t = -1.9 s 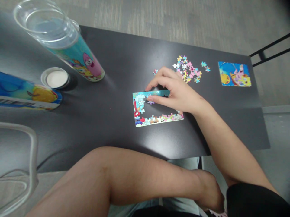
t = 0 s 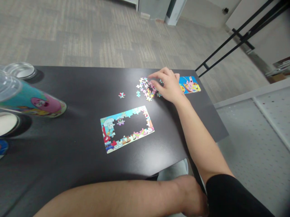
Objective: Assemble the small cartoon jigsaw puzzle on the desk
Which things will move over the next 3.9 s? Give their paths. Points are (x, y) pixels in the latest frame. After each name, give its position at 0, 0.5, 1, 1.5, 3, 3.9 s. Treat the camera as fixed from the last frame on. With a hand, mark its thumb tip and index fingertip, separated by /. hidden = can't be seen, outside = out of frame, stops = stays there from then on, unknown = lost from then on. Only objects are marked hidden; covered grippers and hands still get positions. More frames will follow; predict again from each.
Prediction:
turquoise puzzle piece: (138, 93) (138, 93) (138, 94) (141, 96) (121, 136) (120, 135)
left hand: (198, 214)/(188, 213) (197, 210)/(187, 214) (194, 208)/(185, 213) unknown
right hand: (156, 82)/(151, 80) (165, 82)/(165, 81) (140, 96)/(139, 93) (141, 99)/(141, 96) (122, 133)/(120, 137) unknown

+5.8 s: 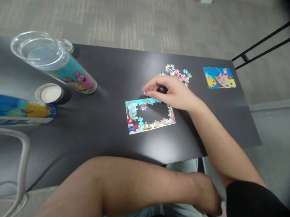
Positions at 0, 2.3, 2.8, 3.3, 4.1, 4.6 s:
red and pale blue puzzle piece: (145, 93) (136, 121) stops
left hand: (206, 209)/(207, 210) (201, 185)/(204, 188) unknown
right hand: (145, 96)/(144, 94) (178, 68)/(174, 67) unknown

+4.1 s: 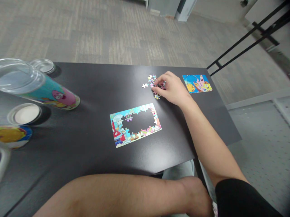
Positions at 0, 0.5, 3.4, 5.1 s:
left hand: (198, 212)/outside (196, 210)/(189, 215) outside outside
right hand: (152, 89)/(155, 87) (155, 86)/(164, 88) (133, 115)/(135, 113) (138, 112)/(139, 112)

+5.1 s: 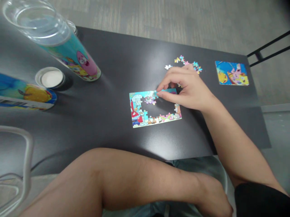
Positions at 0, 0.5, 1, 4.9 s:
right hand: (158, 94)/(159, 95) (200, 52)/(200, 55) (201, 62)/(201, 59) (142, 104)/(144, 99)

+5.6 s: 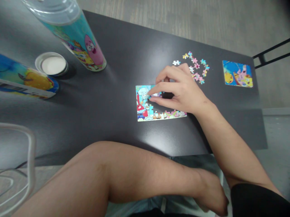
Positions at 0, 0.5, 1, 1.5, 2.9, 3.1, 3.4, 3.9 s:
left hand: (205, 197)/(204, 190) (196, 202)/(194, 205) (194, 202)/(192, 203) (197, 202)/(193, 199) unknown
right hand: (150, 98)/(148, 96) (258, 17)/(241, 31) (198, 74)/(196, 71) (188, 88)/(193, 78) (206, 70)/(208, 70) (202, 71)/(206, 71) (202, 72)/(205, 72) (208, 72)/(209, 70)

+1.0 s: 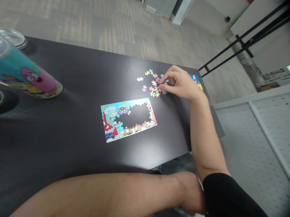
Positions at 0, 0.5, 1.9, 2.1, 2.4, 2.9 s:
right hand: (161, 87)/(160, 85) (155, 101)/(158, 92) (167, 83)/(169, 83) (165, 85)/(168, 84) (165, 85)/(168, 85) (169, 85)/(170, 83)

